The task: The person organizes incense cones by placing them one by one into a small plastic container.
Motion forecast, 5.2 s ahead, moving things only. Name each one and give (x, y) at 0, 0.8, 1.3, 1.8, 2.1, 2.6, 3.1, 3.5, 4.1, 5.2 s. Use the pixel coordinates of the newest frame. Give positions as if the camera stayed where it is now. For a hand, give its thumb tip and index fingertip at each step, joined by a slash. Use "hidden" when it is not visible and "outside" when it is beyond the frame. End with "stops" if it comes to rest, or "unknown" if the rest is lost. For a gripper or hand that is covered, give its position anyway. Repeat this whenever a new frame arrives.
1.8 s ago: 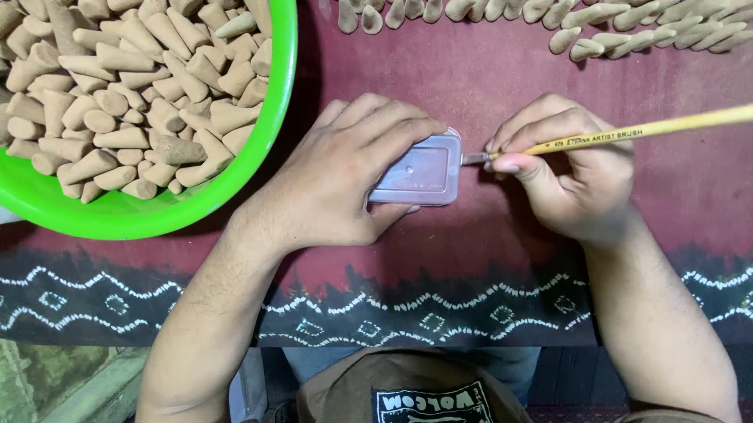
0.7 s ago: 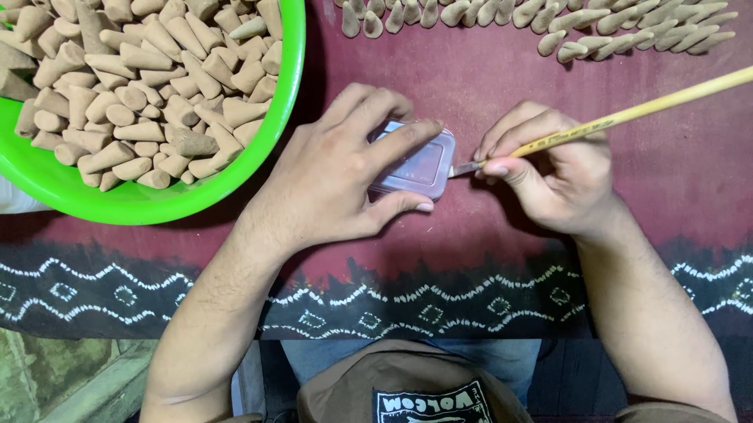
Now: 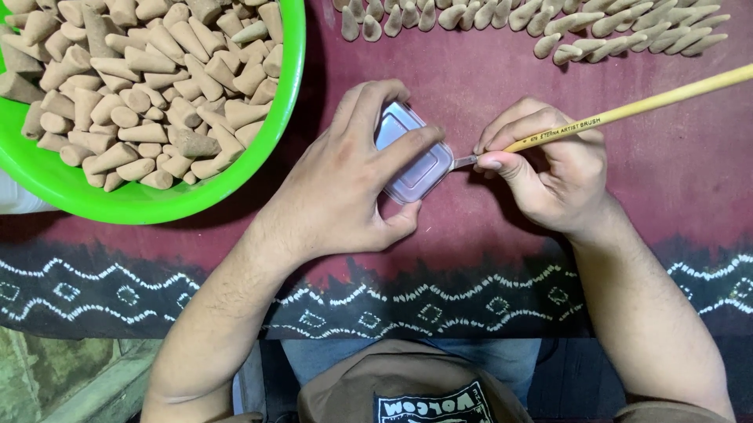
small clear plastic container: (412, 157) (409, 159) (413, 170) (412, 172) (412, 170) (413, 164) (410, 156) (412, 162) (409, 160) (421, 145)
wooden-handled paintbrush: (609, 118) (608, 127) (616, 135) (612, 122) (616, 137) (610, 136) (618, 114) (619, 144) (614, 113) (627, 156)
left hand: (414, 206)/(435, 129) (423, 207)/(424, 122) (422, 218)/(428, 145) (420, 220)/(430, 154) (412, 211)/(427, 158) (442, 210)/(423, 118) (398, 197)/(412, 140) (385, 201)/(417, 148) (421, 198)/(420, 120) (447, 171)/(418, 107)
right hand: (480, 153)/(494, 148) (472, 170)/(480, 161) (477, 146)/(489, 141) (478, 154)/(486, 151) (480, 143)/(489, 139) (477, 152)/(490, 148) (492, 135)/(497, 133) (486, 137)/(490, 130) (489, 154)/(490, 155) (532, 157)/(553, 144)

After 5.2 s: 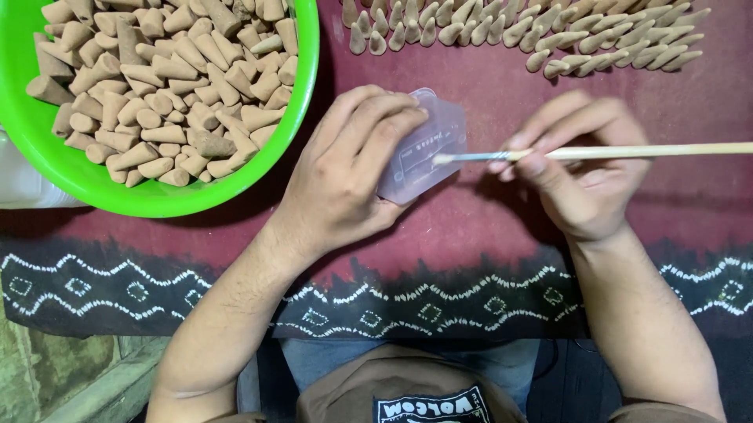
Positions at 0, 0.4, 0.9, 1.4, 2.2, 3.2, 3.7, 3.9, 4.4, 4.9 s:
small clear plastic container: (422, 146) (413, 134) (396, 131) (386, 161) (396, 155) (413, 144) (421, 141) (424, 126) (419, 118) (413, 126)
wooden-handled paintbrush: (606, 153) (622, 177) (637, 144) (469, 161) (442, 232) stops
left hand: (446, 170)/(420, 111) (429, 157)/(399, 100) (427, 169)/(341, 91) (397, 205)/(335, 66) (409, 186)/(380, 90) (413, 177)/(414, 93) (437, 186)/(360, 86) (412, 163)/(317, 87) (407, 146)/(357, 85) (396, 146)/(355, 88)
right hand: (524, 156)/(542, 146) (531, 143)/(558, 140) (548, 151)/(601, 118) (462, 179)/(453, 134) (470, 178)/(474, 138) (451, 182)/(451, 153) (468, 176)/(489, 124) (479, 170)/(543, 89) (474, 168)/(527, 99) (479, 161)/(494, 114)

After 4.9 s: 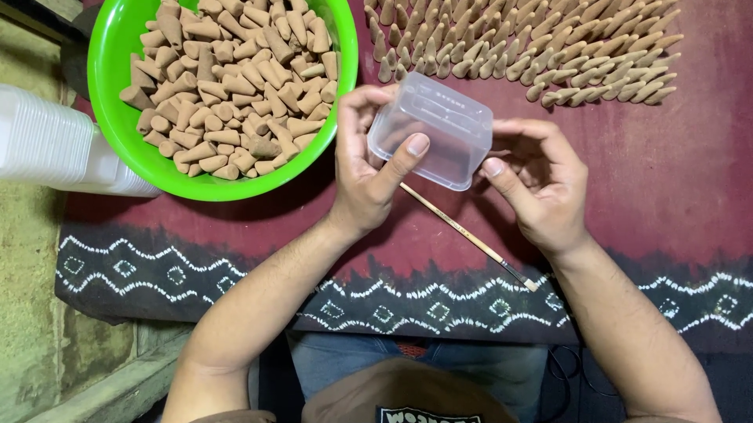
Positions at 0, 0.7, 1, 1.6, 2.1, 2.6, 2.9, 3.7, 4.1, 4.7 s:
small clear plastic container: (431, 132) (444, 144) (447, 149) (437, 145) (436, 145) (447, 158) (486, 154) (464, 152) (458, 146) (453, 157)
left hand: (417, 142)/(387, 98) (422, 167)/(441, 112) (418, 176)/(450, 124) (462, 177)/(414, 94) (463, 181)/(419, 98) (468, 197)/(428, 99) (470, 214)/(467, 167) (443, 165)/(448, 169) (436, 169)/(438, 171) (444, 187)/(435, 176)
right hand: (485, 164)/(497, 126) (485, 168)/(506, 186) (476, 184)/(475, 159) (456, 185)/(473, 142) (463, 179)/(469, 144) (453, 204)/(493, 111) (464, 210)/(534, 86) (458, 193)/(491, 115) (466, 183)/(478, 160) (461, 192)/(468, 180)

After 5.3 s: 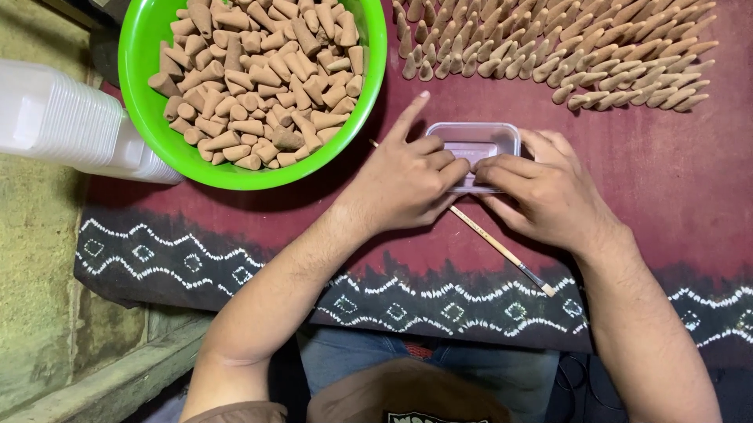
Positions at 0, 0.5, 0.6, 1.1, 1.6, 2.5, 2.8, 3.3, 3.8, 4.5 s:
small clear plastic container: (473, 156) (474, 156) (474, 155) (473, 155) (483, 151) (467, 144) (470, 146) (466, 136) (476, 164) (469, 168)
left hand: (461, 191)/(458, 170) (452, 188)/(446, 167) (454, 191)/(453, 167) (452, 193)/(443, 173) (471, 174)/(464, 139) (437, 164)/(459, 90) (444, 167)/(461, 90) (449, 177)/(448, 92) (451, 220)/(468, 129) (455, 227)/(466, 131)
right hand: (480, 195)/(479, 175) (480, 187)/(492, 173) (479, 191)/(485, 174) (478, 185)/(489, 172) (487, 182)/(504, 165) (485, 192)/(470, 154) (473, 208)/(469, 166) (460, 228)/(450, 181) (508, 178)/(479, 166) (490, 193)/(476, 160)

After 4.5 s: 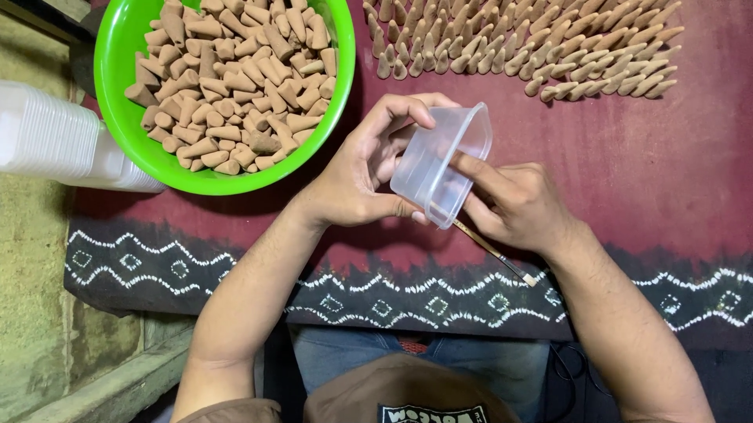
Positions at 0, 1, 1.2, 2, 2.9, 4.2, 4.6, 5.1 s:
small clear plastic container: (441, 162) (430, 129) (422, 119) (421, 116) (450, 148) (438, 151) (443, 145) (456, 153)
left hand: (425, 220)/(429, 126) (426, 183)/(408, 90) (421, 185)/(391, 57) (418, 181)/(385, 43) (439, 211)/(440, 99) (433, 170)/(425, 113) (440, 168)/(417, 113) (455, 167)/(428, 126)
right hand: (469, 187)/(452, 155) (451, 208)/(433, 184) (471, 197)/(453, 182) (490, 178)/(519, 178) (447, 202)/(448, 179) (461, 179)/(442, 151) (453, 189)/(439, 154) (438, 216)/(415, 175)

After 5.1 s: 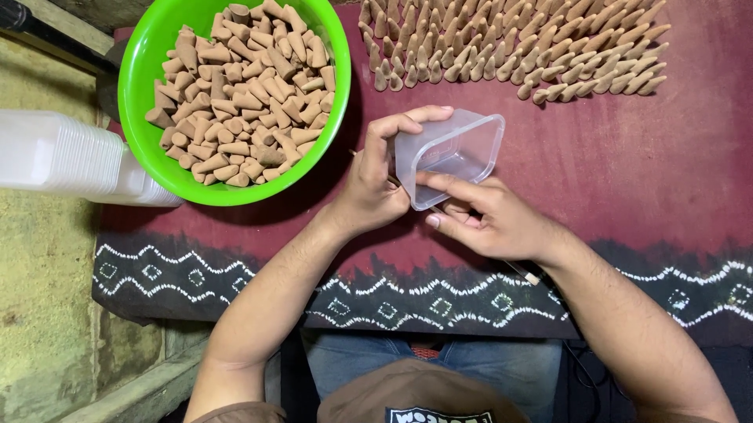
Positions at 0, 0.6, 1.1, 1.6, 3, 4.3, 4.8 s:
small clear plastic container: (448, 156) (442, 146) (438, 135) (448, 170) (440, 164) (438, 181) (428, 179)
left hand: (448, 169)/(418, 132) (440, 160)/(414, 120) (437, 174)/(403, 100) (422, 176)/(440, 118) (403, 143)/(446, 135) (432, 155)/(440, 173) (424, 149)/(438, 169)
right hand: (435, 217)/(412, 179) (442, 223)/(418, 192) (453, 188)/(434, 163) (472, 179)/(470, 159) (483, 169)/(449, 162) (460, 188)/(438, 183) (483, 166)/(463, 165)

